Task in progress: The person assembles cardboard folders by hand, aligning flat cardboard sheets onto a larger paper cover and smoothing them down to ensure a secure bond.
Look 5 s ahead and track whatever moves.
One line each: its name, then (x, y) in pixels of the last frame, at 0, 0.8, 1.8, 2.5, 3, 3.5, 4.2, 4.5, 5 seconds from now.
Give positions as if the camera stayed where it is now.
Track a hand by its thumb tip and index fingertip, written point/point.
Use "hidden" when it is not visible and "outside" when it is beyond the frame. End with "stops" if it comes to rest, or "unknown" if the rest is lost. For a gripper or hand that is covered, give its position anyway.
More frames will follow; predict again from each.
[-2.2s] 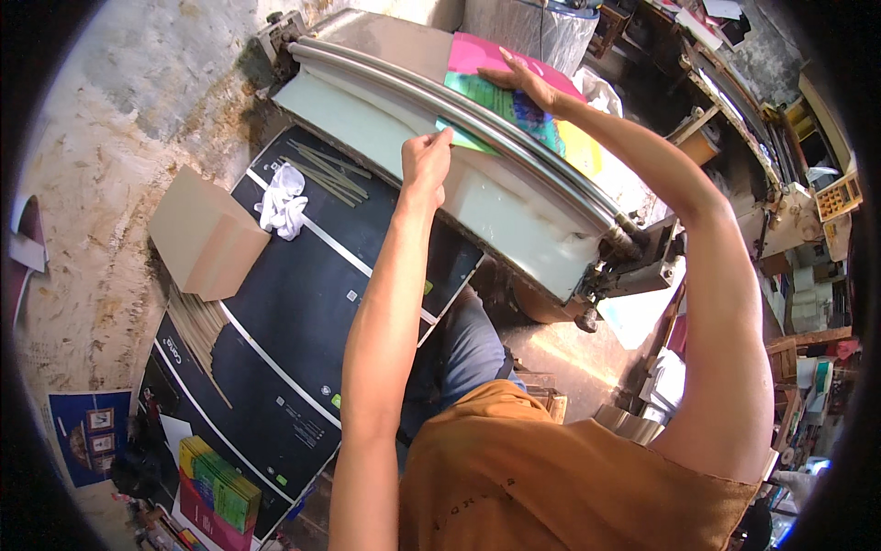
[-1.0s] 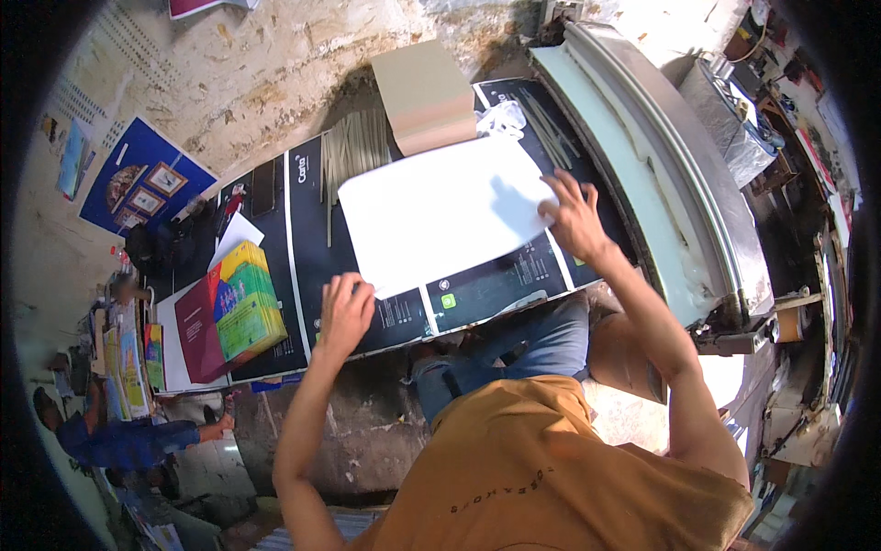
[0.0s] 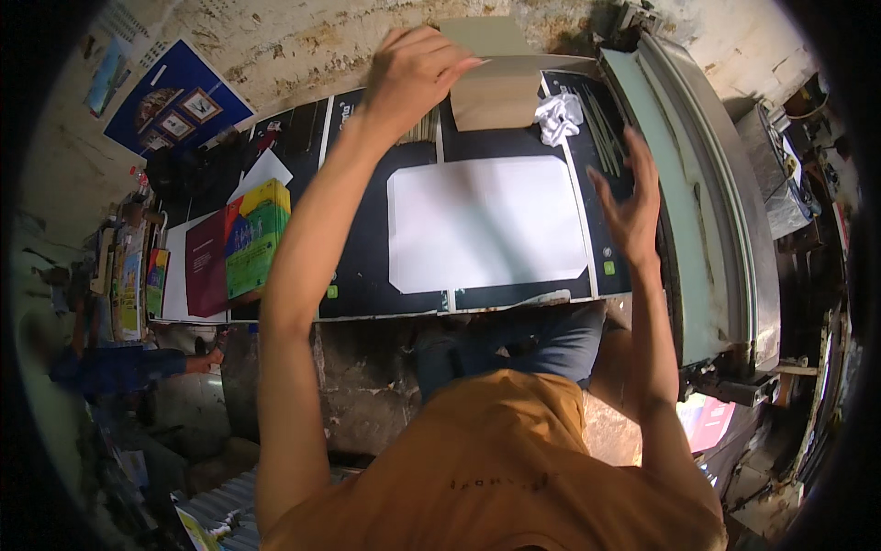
gray cardboard panel: (471, 61) (436, 201) (435, 220) stops
left hand: (469, 69)/(461, 60) (397, 227)/(390, 216) (400, 244)/(390, 232) stops
right hand: (592, 180)/(617, 134) (473, 219)/(483, 200) (469, 237)/(483, 221) stops

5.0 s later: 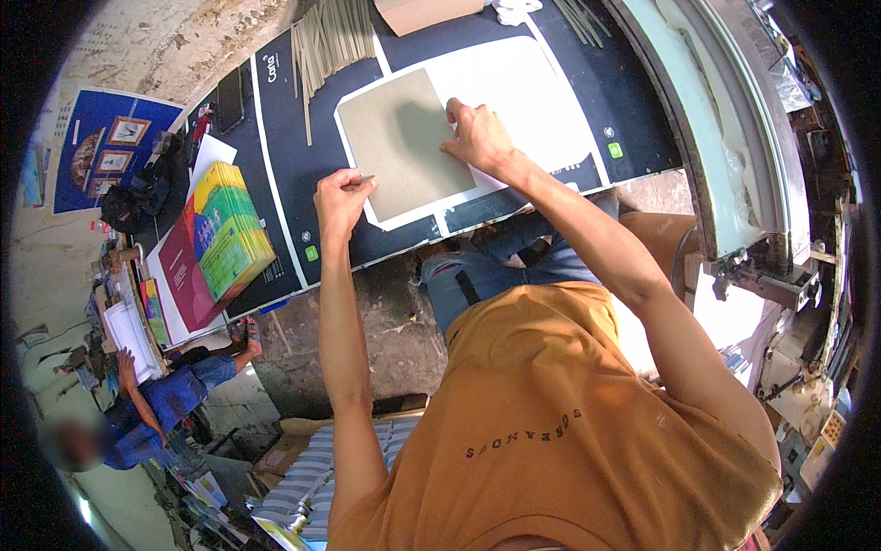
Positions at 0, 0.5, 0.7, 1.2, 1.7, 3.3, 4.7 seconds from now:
left hand: (374, 180)/(360, 174) (375, 181)/(356, 171) (375, 180)/(356, 171) (377, 181)/(358, 173) (420, 124)/(396, 104) (440, 142)/(422, 117) (453, 113)/(449, 78)
right hand: (449, 143)/(455, 119) (450, 144)/(454, 117) (450, 146)/(453, 116) (450, 145)/(452, 117) (527, 143)/(525, 108) (534, 163)/(537, 123) (507, 170)/(509, 172)

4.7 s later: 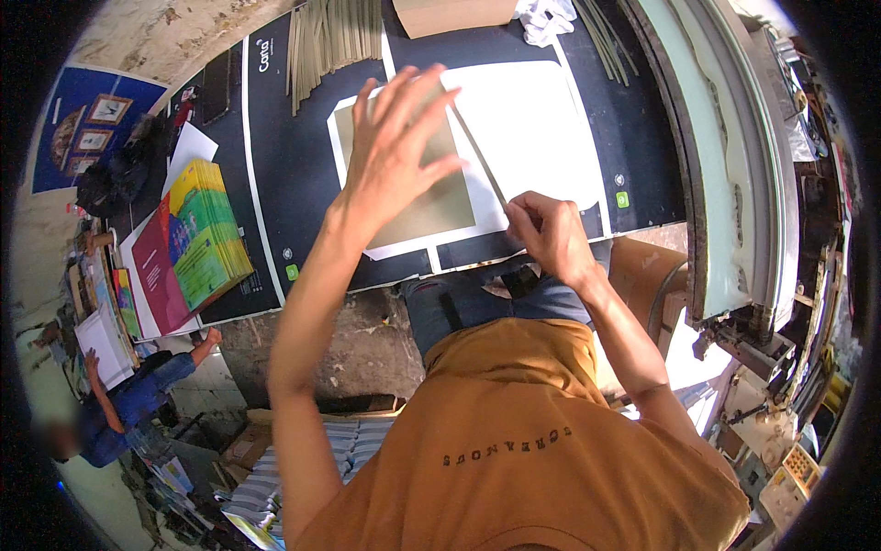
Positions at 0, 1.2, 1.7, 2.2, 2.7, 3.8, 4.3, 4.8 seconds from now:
gray cardboard panel: hidden hidden hidden hidden hidden hidden (576, 118) (520, 139)
left hand: (462, 147)/(464, 108) (463, 153)/(456, 112) (465, 151)/(454, 111) (464, 152)/(455, 113) (464, 153)/(455, 112) outside (446, 119)/(429, 90) (484, 175)/(468, 122)
right hand: (510, 213)/(510, 213) (485, 226)/(481, 233) (484, 264)/(487, 251) (480, 263)/(484, 244) (481, 262)/(484, 242) (637, 187)/(675, 157) (620, 119)/(633, 117) (562, 131)/(579, 123)

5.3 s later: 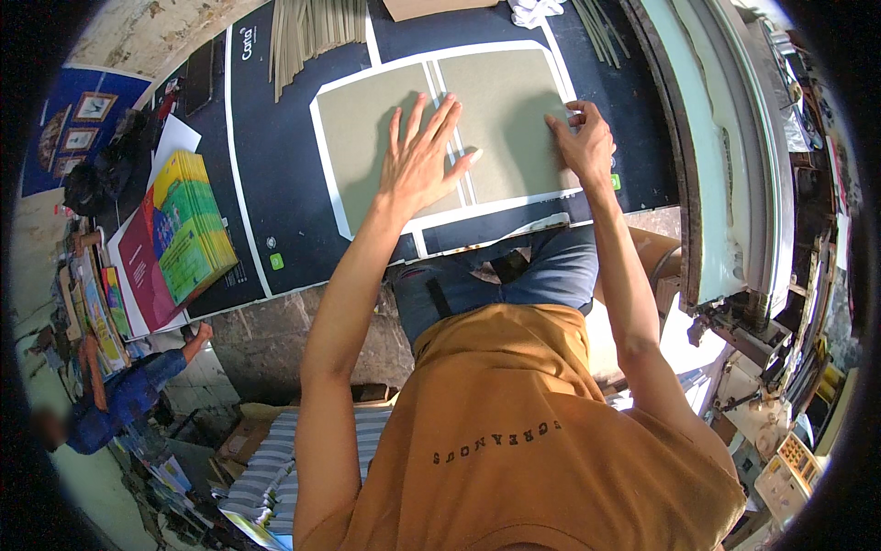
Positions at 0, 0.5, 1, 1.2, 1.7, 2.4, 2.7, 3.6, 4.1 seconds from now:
right hand: (550, 120)/(570, 108) (549, 118)/(573, 103) (482, 120)/(507, 78) (478, 121)/(501, 82) (481, 120)/(503, 82) (481, 120)/(502, 81) (481, 120)/(502, 82) (476, 103)/(493, 67) unknown

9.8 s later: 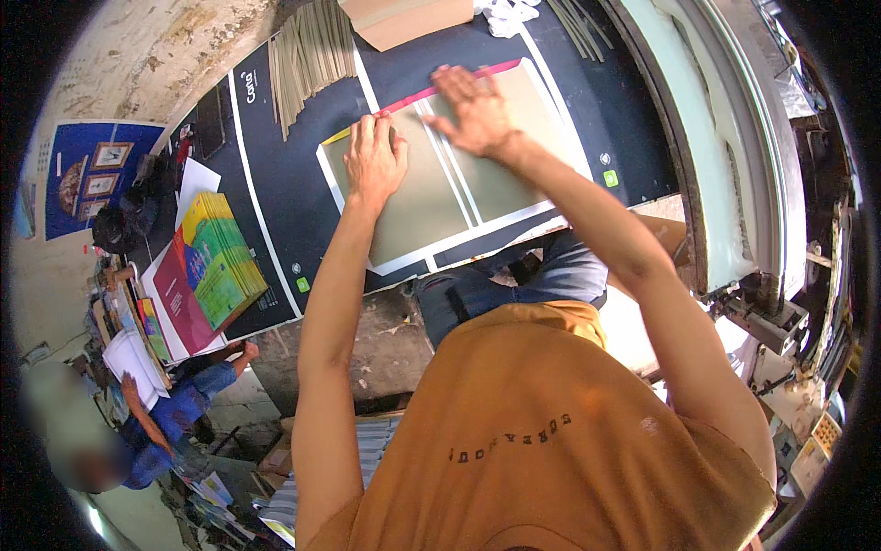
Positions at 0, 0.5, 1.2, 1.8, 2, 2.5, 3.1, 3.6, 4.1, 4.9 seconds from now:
colorful printed cover sheet with white back: (452, 163) (452, 163) (452, 163) (452, 163) (452, 163) (452, 163) (460, 195) (430, 158) stops
gray cardboard panel: (394, 185) (394, 185) (394, 185) (394, 185) (394, 185) (394, 185) (402, 214) (378, 177) stops
thin cardboard spine strip: (452, 163) (452, 163) (452, 163) (452, 163) (452, 163) (452, 163) (461, 192) (431, 154) stops
gray cardboard panel: (504, 141) (504, 141) (504, 141) (504, 141) (504, 141) (504, 141) (515, 170) (484, 128) stops
left hand: (401, 133)/(390, 118) (398, 149)/(365, 119) (415, 120)/(396, 91) (374, 149)/(329, 132) (373, 156)/(331, 140) (403, 142)/(373, 111) (457, 272)/(442, 239) (379, 256)/(380, 235) (456, 232)/(459, 216) (451, 221)/(417, 180)
right hand: (424, 119)/(436, 74) (460, 107)/(484, 58) (410, 116)/(418, 78) (451, 97)/(479, 52) (392, 141)/(413, 89) (442, 121)/(451, 86) (507, 254)/(500, 213) (545, 186)/(540, 156) (544, 187)/(543, 162) (494, 209)/(499, 162)

